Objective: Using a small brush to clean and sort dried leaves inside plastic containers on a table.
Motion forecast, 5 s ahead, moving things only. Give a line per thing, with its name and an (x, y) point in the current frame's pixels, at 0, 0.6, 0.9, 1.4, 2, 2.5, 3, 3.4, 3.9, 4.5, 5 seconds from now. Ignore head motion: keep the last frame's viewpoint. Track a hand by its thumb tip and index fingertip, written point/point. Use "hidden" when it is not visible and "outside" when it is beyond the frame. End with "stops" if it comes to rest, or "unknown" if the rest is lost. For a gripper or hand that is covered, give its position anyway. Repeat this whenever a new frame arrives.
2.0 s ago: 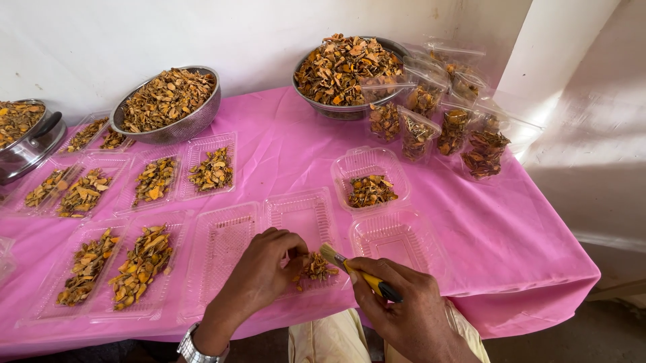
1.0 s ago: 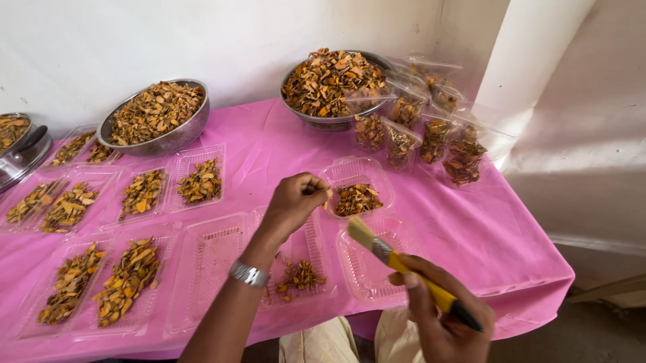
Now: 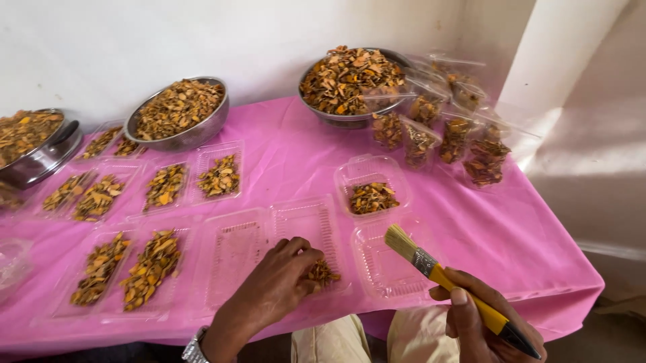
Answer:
yellow-handled paintbrush: (454, 286) (445, 291) (445, 292) (359, 280) (367, 286) (441, 289) (445, 288) (357, 257) (328, 265) (318, 267) (316, 269)
small pile of dried leaf bits: (322, 272) (322, 272) (322, 272) (322, 272) (322, 272) (322, 272) (322, 272) (322, 272) (300, 275) (306, 263) (312, 265)
left hand: (311, 284)/(322, 261) (313, 277)/(325, 272) (315, 271)/(320, 274) (308, 252)/(309, 249) (315, 223)/(315, 219) (353, 185)/(362, 190) (356, 190)/(364, 190) (288, 291)/(278, 267) (287, 304)/(281, 291) (281, 305)/(274, 301) (280, 305)/(273, 302)
right hand: (461, 291)/(450, 273) (448, 295)/(439, 278) (447, 297)/(436, 280) (355, 289)/(350, 269) (365, 290)/(362, 274) (449, 293)/(439, 277) (451, 292)/(441, 278) (354, 271)/(342, 251) (329, 273)/(311, 264) (330, 277)/(304, 277) (333, 275)/(306, 279)

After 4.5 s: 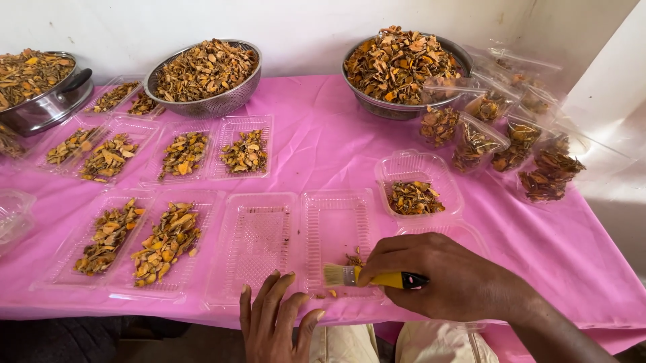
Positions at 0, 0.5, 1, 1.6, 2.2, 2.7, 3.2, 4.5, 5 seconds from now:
yellow-handled paintbrush: (374, 277) (371, 280) (361, 275) (386, 258) (398, 262) (429, 263) (446, 267) (438, 270) (423, 290)
small pile of dried leaf bits: (350, 267) (353, 268) (348, 267) (366, 286) stops
left hand: (316, 309)/(306, 302) (316, 309)/(306, 304) (315, 309)/(307, 304) (319, 309)/(310, 305) (351, 297)/(342, 282) (356, 298)/(362, 268) (357, 294)/(361, 284) (346, 277)/(352, 273) (340, 258)/(345, 257)
right hand: (387, 290)/(358, 286) (391, 288)/(360, 289) (371, 288)/(347, 282) (381, 268)/(365, 257) (396, 272)/(376, 251) (426, 279)/(413, 253) (439, 284)/(428, 257) (431, 284)/(419, 260) (416, 296)/(406, 281)

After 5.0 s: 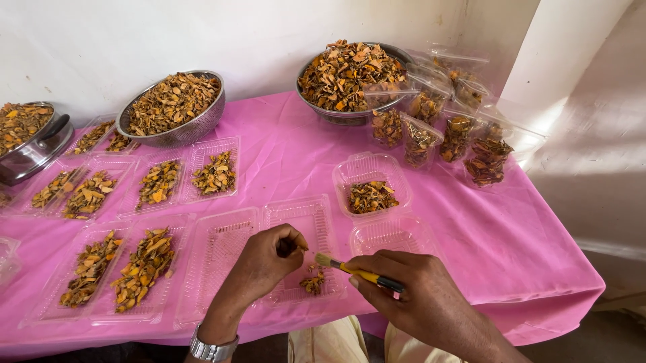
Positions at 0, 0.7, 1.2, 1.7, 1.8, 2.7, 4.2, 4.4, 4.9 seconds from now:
yellow-handled paintbrush: (360, 273) (408, 313) (407, 313) (422, 301) (420, 299) (424, 298) (419, 306) (415, 308) (370, 297)
left hand: (302, 256)/(306, 255) (359, 186)/(364, 189) (353, 184)/(364, 188) (312, 283)/(318, 263) (311, 292)/(320, 269) (313, 288)/(319, 283) (309, 280)/(313, 280) (307, 280)/(312, 279) (300, 255)/(300, 254)
right hand: (354, 279)/(345, 267) (419, 321)/(416, 306) (417, 321)/(413, 305) (429, 309)/(424, 289) (427, 307)/(422, 288) (428, 308)/(423, 288) (425, 313)/(422, 296) (420, 316)/(417, 298) (366, 304)/(362, 287)

